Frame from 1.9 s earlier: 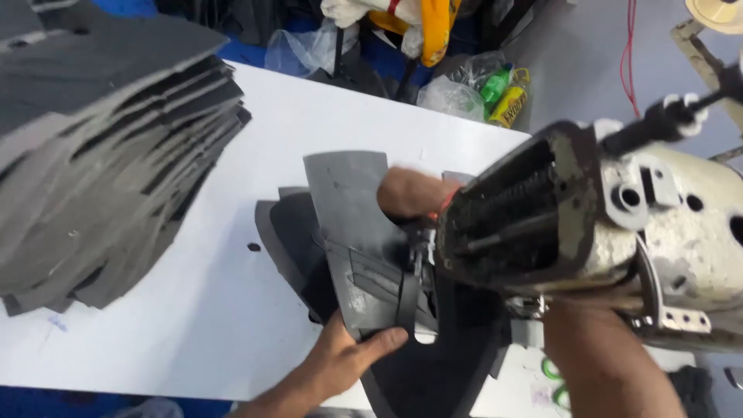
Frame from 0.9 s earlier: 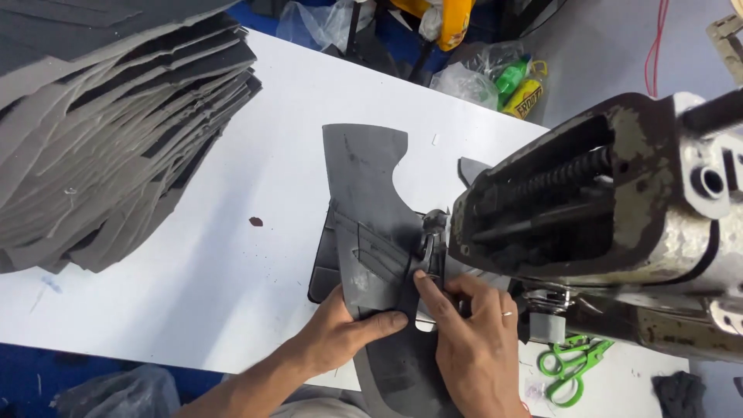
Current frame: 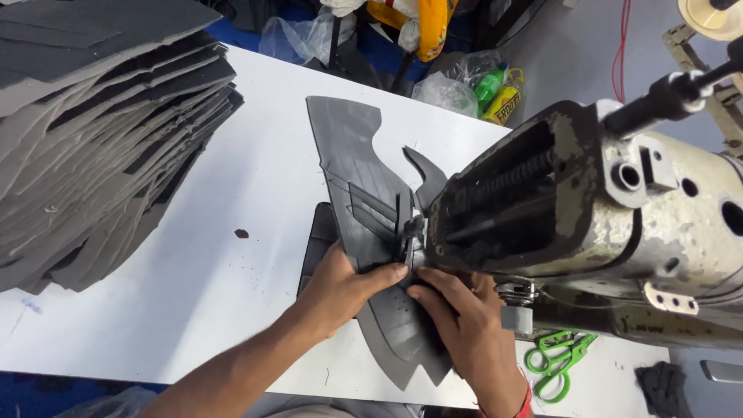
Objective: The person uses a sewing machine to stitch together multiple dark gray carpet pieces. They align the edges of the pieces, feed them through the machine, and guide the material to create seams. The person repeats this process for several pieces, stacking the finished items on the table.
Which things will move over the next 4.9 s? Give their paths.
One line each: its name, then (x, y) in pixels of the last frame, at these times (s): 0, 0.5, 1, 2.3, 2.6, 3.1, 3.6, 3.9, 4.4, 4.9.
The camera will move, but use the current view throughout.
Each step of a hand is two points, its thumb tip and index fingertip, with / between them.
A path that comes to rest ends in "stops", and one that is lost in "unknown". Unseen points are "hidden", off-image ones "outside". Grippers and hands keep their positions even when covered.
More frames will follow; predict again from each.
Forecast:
dark gray shoe-upper piece: (383, 250) (385, 244) (411, 244) (394, 253) (401, 266) (386, 288) (391, 307) (379, 311) (383, 304) (381, 284)
black U-shaped trim strip: (403, 250) (405, 243) (419, 238) (406, 252) (409, 259) (408, 267) (406, 283) (400, 281) (399, 272) (399, 242)
left hand: (402, 272)/(402, 258) (393, 266)/(366, 221) (415, 230)/(432, 177) (395, 296)/(396, 289) (397, 279)/(395, 268) (404, 241)/(408, 213) (400, 287)/(407, 221) (398, 288)/(395, 233) (395, 282)/(394, 222) (395, 266)/(397, 193)
right hand: (417, 292)/(426, 269) (420, 288)/(424, 267) (418, 274)/(427, 261) (419, 293)/(414, 266) (421, 292)/(418, 267) (411, 296)/(415, 267) (419, 299)/(423, 274) (414, 304)/(416, 277) (399, 311)/(415, 279) (405, 295)/(412, 273)

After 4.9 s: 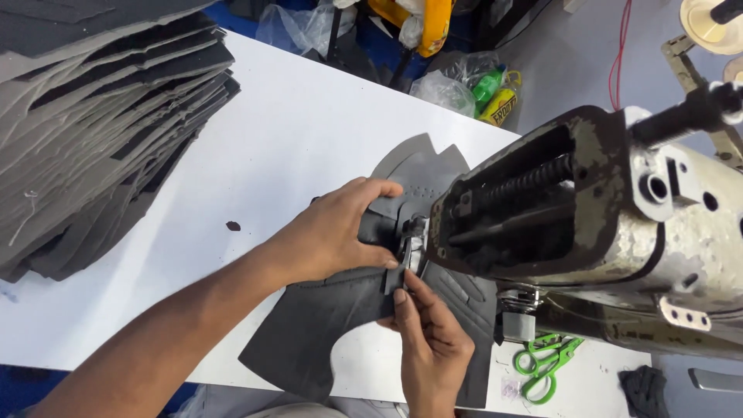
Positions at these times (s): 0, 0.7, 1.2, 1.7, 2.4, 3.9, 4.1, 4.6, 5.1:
dark gray shoe-upper piece: (377, 284) (382, 252) (414, 290) (408, 307) (405, 312) (400, 288) (397, 274) (390, 261) (376, 251)
black U-shaped trim strip: (397, 242) (399, 208) (388, 245) (390, 298) (388, 303) (396, 274) (396, 262) (396, 245) (383, 239)
left hand: (393, 267)/(397, 191) (384, 229)/(380, 187) (368, 312)/(385, 290) (409, 280)/(391, 265) (406, 269)/(393, 265) (383, 287)/(354, 294) (384, 280)/(370, 285) (386, 263)/(378, 261) (391, 280)/(383, 264)
right hand: (401, 296)/(408, 273) (428, 302)/(429, 283) (466, 326)/(499, 289) (415, 339)/(453, 287) (388, 346)/(429, 297) (385, 337)/(428, 277) (386, 325)/(429, 269) (406, 292)/(437, 253) (446, 268)/(443, 252)

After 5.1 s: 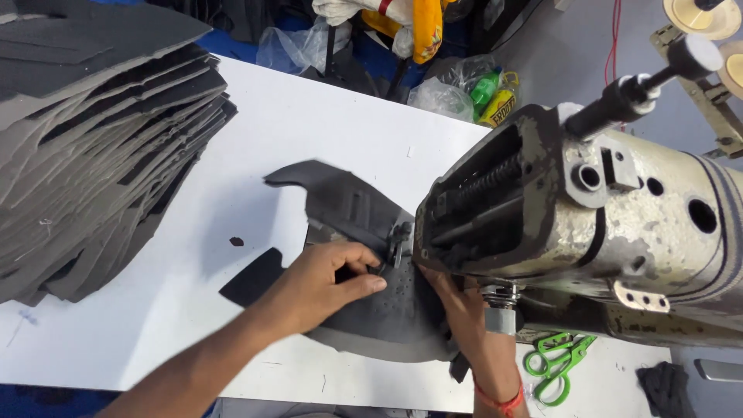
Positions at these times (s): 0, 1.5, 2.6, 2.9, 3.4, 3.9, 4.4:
dark gray shoe-upper piece: (371, 261) (357, 282) (389, 254) (394, 244) (395, 238) (382, 229) (381, 220)
black U-shaped trim strip: (377, 250) (383, 246) (396, 231) (398, 217) (399, 208) (396, 203) (404, 203)
left hand: (384, 288)/(378, 274) (388, 283)/(368, 287) (383, 296)/(392, 244) (386, 273)/(391, 223) (384, 258)/(393, 226) (341, 185)/(305, 150) (314, 198)/(317, 182)
right hand: (441, 274)/(438, 259) (420, 309)/(430, 280) (435, 317)/(443, 275) (439, 289)/(445, 267) (440, 275)/(438, 261) (467, 276)/(452, 254) (487, 269)/(483, 261)

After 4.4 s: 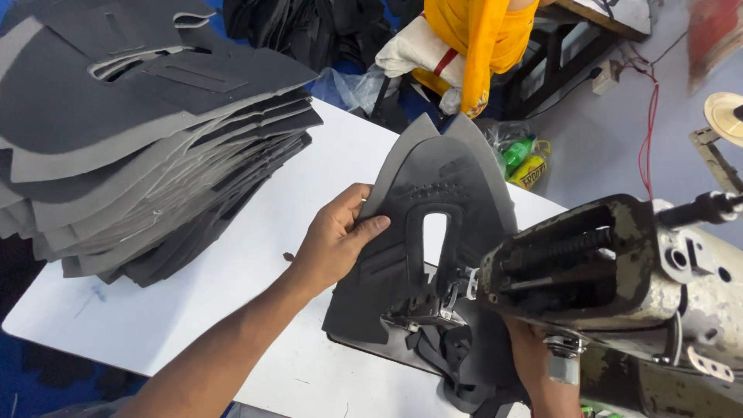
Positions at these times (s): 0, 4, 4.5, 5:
dark gray shoe-upper piece: (430, 250) (448, 253) stops
dark gray shoe-upper piece: (134, 79) (65, 53) (255, 377) (451, 371)
black U-shaped trim strip: (454, 238) (446, 252) stops
left hand: (388, 221)/(390, 206) (121, 14)/outside (163, 415)/(172, 368) (401, 364)/(405, 342)

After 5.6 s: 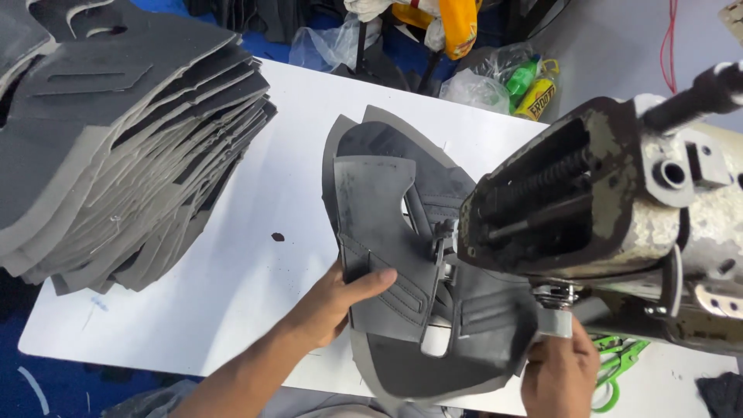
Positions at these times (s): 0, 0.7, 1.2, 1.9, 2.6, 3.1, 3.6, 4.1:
dark gray shoe-upper piece: (418, 290) (410, 308) (404, 312) (410, 298) (410, 299) (406, 299) (399, 312) (405, 302)
black U-shaped trim strip: hidden (428, 333) (413, 330) (421, 323) (421, 320) (415, 317) (420, 318) (422, 309)
left hand: (390, 284)/(395, 274) (390, 352)/(400, 334) (398, 369)/(401, 338) (402, 363)/(402, 332) (404, 355)/(404, 336) (406, 353)/(406, 332) (415, 364)/(419, 346) (414, 352)/(419, 325)
right hand: (549, 319)/(542, 320) (429, 391)/(427, 355) (428, 389)/(426, 338) (450, 372)/(483, 353) (455, 366)/(488, 351) (465, 359)/(474, 332) (428, 328)/(427, 299) (426, 319)/(425, 285)

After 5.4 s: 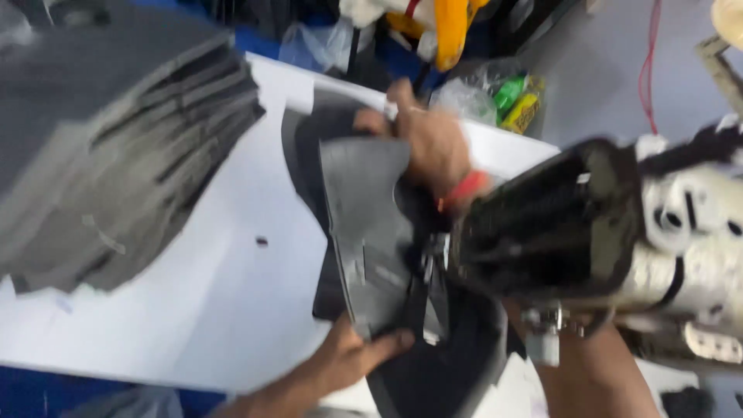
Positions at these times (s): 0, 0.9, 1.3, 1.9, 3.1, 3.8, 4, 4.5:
dark gray shoe-upper piece: (395, 296) (405, 301) (399, 303) (405, 282) (415, 265) (416, 270) (420, 266) (413, 271)
black U-shaped trim strip: (418, 311) (418, 315) (414, 322) (421, 276) (427, 262) (430, 269) stops
left hand: (406, 338)/(407, 308) (414, 338)/(414, 317) (409, 342)/(414, 315) (418, 308)/(423, 282) (417, 256)/(382, 197) (426, 247)/(452, 229) (420, 244)/(424, 225) (420, 314)/(418, 302)
right hand: (373, 135)/(390, 125) (494, 262)/(500, 237) (450, 333)/(423, 297) (457, 320)/(426, 288) (443, 300)/(447, 284) (443, 296)/(471, 253) (444, 306)/(465, 259) (445, 310)/(438, 283)

